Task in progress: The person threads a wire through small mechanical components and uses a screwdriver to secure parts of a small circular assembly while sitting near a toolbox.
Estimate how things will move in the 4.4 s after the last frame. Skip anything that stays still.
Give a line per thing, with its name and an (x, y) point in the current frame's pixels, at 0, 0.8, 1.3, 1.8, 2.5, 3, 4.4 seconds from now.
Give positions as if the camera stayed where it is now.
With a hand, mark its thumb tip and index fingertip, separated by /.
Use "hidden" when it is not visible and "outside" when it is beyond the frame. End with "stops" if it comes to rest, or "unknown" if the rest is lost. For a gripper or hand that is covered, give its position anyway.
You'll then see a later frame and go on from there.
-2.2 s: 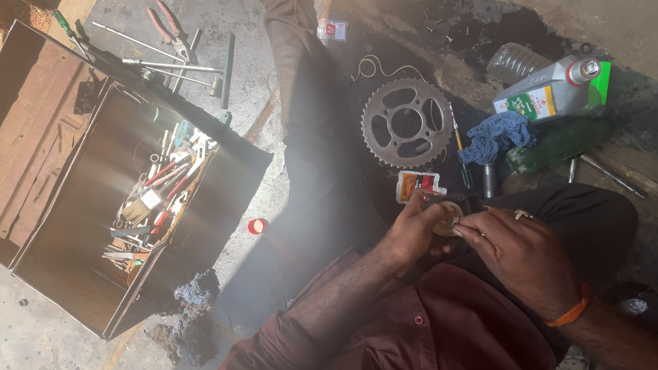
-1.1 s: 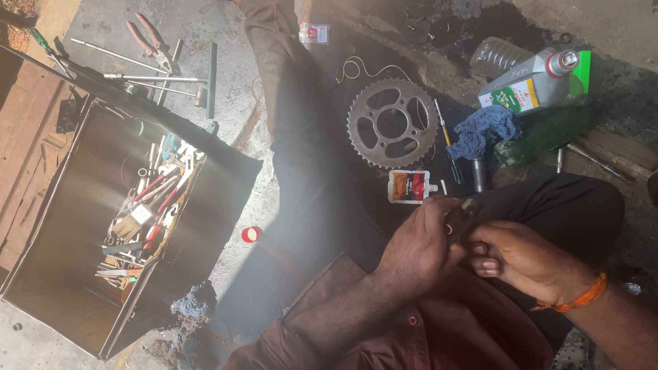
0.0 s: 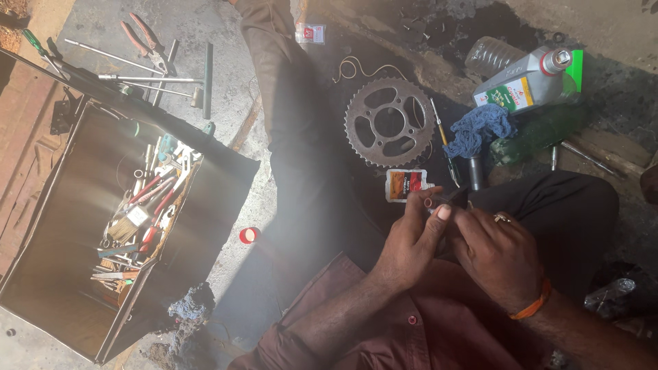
black housing with cream pulley: (446, 206) (431, 221) (429, 233) (442, 249) (440, 249) (445, 259) (440, 278)
white cord: hidden (436, 212) (509, 209) (539, 230) (466, 229) (448, 236) (473, 249)
left hand: (438, 212)/(433, 200) (417, 214)/(432, 201) (409, 219)/(420, 211) (424, 231)/(436, 245) (427, 231)/(435, 239) (439, 241)/(439, 243) (451, 263)/(447, 272)
right hand: (458, 230)/(462, 219) (445, 236)/(448, 218) (607, 200)/(593, 193) (614, 241)/(607, 232) (460, 254)/(473, 250) (457, 246)/(467, 226) (490, 218)/(502, 245)

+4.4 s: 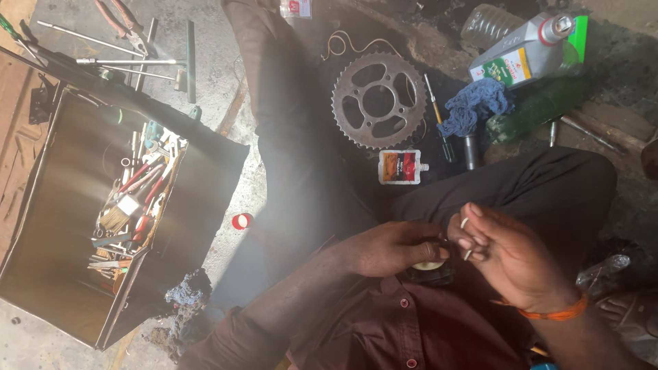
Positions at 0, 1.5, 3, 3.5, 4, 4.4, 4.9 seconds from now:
black housing with cream pulley: (431, 267) (361, 196) (402, 214) (427, 221) hidden hidden hidden
white cord: (466, 238) hidden hidden (470, 209) (471, 242) (506, 203) (402, 197)
left hand: (443, 253)/(438, 261) (358, 174)/(369, 174) (407, 190)/(411, 189) (445, 205)/(444, 180) (464, 284)/(443, 210) (411, 241)/(411, 250) (393, 166)/(402, 163)

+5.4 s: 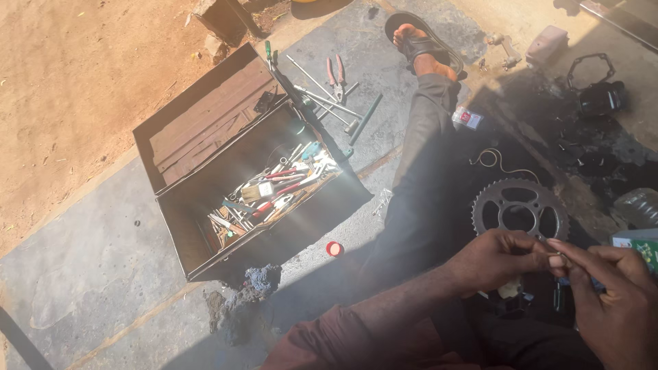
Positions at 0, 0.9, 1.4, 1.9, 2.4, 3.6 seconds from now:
white cord: (550, 254) (555, 250) (537, 252) (540, 264) (563, 320) (500, 236)
left hand: (550, 262)/(552, 271) (555, 254)/(548, 251) (537, 255)/(534, 250) (537, 261)/(526, 252) (518, 311)/(542, 300) (485, 247)/(482, 246)
right hand: (571, 264)/(562, 242) (572, 254)/(577, 233) (547, 257)/(553, 247) (546, 269)/(541, 267) (583, 318)/(574, 334) (541, 277)/(521, 272)

